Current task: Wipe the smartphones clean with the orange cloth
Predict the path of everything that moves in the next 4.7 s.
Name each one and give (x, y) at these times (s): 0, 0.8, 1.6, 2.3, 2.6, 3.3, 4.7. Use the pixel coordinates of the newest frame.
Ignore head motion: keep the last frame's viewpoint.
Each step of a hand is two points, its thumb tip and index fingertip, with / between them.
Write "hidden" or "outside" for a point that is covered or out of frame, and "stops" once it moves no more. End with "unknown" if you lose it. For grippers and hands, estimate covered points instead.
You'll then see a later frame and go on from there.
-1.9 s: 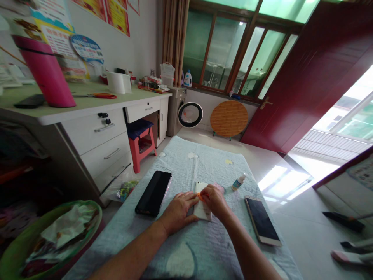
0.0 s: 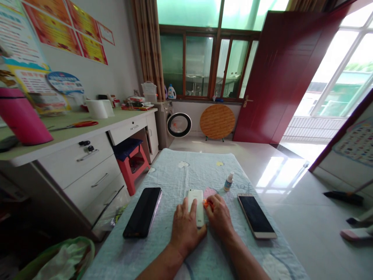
white smartphone: (196, 208) (197, 206) (194, 202) (199, 197) (202, 195) (237, 201) (255, 213)
left hand: (202, 225)/(195, 201) (196, 225)/(190, 195) (193, 218)/(188, 195) (194, 210)/(194, 198) (201, 213)/(200, 196) (208, 235)/(213, 221) (210, 238)/(213, 224)
right hand: (209, 203)/(206, 205) (210, 204)/(207, 205) (214, 200)/(211, 200) (201, 198)/(208, 184) (203, 198)/(207, 184) (232, 206)/(238, 192) (246, 212)/(255, 204)

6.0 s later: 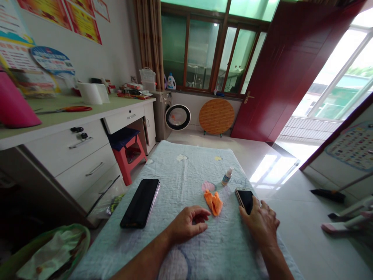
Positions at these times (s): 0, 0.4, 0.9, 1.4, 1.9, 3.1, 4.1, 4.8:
orange cloth: (213, 202) (211, 201) (210, 200) (209, 200) (209, 199) (205, 198) (195, 208) (190, 212)
black smartphone: (140, 202) (140, 202) (143, 198) (144, 199) (150, 190) (186, 209) (196, 210) (196, 209)
left hand: (206, 228)/(211, 217) (202, 220)/(208, 212) (153, 200)/(144, 183) (150, 199)/(139, 183) (151, 194)/(141, 176) (186, 243)/(188, 200) (202, 237)/(195, 200) (202, 234)/(195, 201)
right hand: (244, 206)/(254, 199) (212, 206)/(210, 197) (213, 206)/(207, 199) (213, 206)/(207, 199) (213, 206)/(207, 199) (215, 202)/(211, 200) (209, 221)/(202, 196) (198, 215)/(194, 217)

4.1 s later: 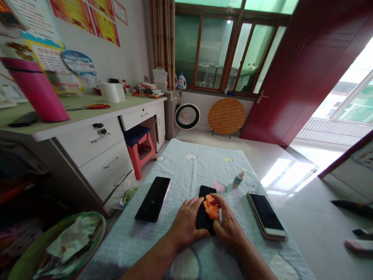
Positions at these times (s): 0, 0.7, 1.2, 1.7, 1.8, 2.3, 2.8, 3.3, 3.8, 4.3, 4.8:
orange cloth: (212, 208) (207, 212) (209, 188) (202, 193) (203, 187) (199, 196) (209, 210) (213, 186) (203, 190) (214, 191) (218, 220)
left hand: (212, 238)/(205, 200) (212, 235)/(205, 201) (208, 234)/(206, 207) (210, 234)/(207, 225) (209, 234)/(207, 225) (209, 232)/(205, 224) (208, 230)/(204, 228) (207, 232)/(205, 226) (207, 233)/(207, 227) stops
right hand: (219, 223)/(212, 197) (208, 216)/(204, 217) (210, 189)/(210, 191) (203, 192)/(203, 195) (204, 187)/(203, 189) (201, 195)/(198, 198) (210, 210)/(206, 212) (214, 185)/(211, 183) (207, 192)/(203, 194) (215, 192)/(214, 194) (217, 220)/(219, 227)

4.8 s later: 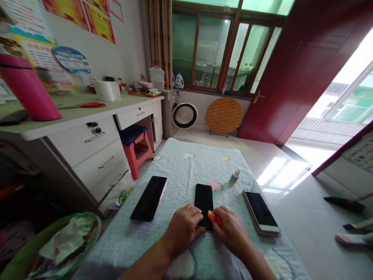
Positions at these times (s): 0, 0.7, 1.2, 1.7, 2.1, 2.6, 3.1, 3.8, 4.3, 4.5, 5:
orange cloth: (214, 218) (208, 205) (202, 207) (201, 208) (208, 194) (203, 188) (198, 186) (208, 197) (207, 218) (208, 227) (213, 227)
left hand: (204, 231)/(204, 222) (208, 230)/(205, 216) (206, 225)/(200, 210) (205, 229)/(200, 202) (204, 231)/(202, 210) stops
right hand: (213, 218)/(214, 225) (212, 204)/(211, 203) (201, 214)/(203, 214) (200, 212)/(198, 215) (210, 194)/(207, 196) (205, 186)/(202, 186) (201, 185)/(198, 185) (210, 191)/(209, 192) (213, 214)/(210, 216) (214, 222)/(210, 224) (217, 220)/(212, 214)

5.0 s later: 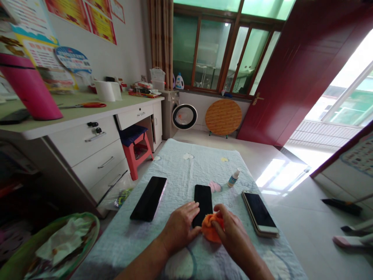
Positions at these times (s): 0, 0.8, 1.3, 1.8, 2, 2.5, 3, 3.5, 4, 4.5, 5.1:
orange cloth: (212, 227) (209, 207) (209, 205) (209, 230) (210, 236) (209, 220) (207, 193) (196, 189) (198, 191) (205, 196) (205, 227)
right hand: (216, 221)/(212, 215) (213, 200)/(209, 202) (213, 200)/(209, 200) (214, 227)/(211, 231) (216, 232)/(212, 236) (213, 212)/(210, 214) (210, 187)/(207, 187) (198, 186)/(194, 182) (200, 185)/(196, 185) (210, 191)/(207, 191) (210, 221)/(206, 224)

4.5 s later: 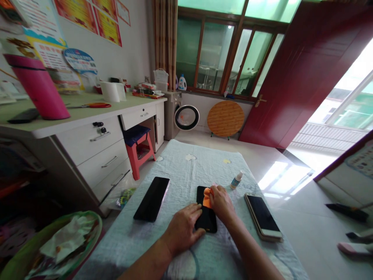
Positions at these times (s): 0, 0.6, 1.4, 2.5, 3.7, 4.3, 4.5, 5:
orange cloth: (207, 198) (208, 229) (209, 219) (202, 224) (207, 237) (203, 206) (201, 204) (204, 227)
left hand: (203, 233)/(205, 211) (204, 231)/(204, 213) (204, 231)/(205, 226) (206, 229)/(200, 215) (202, 231)/(202, 203) (200, 231)/(197, 196) stops
right hand: (212, 193)/(210, 193) (213, 223)/(209, 226) (209, 210)/(208, 217) (199, 212)/(199, 221) (204, 225)/(203, 234) (202, 196)/(199, 201) (200, 202)/(199, 205) (204, 222)/(198, 230)

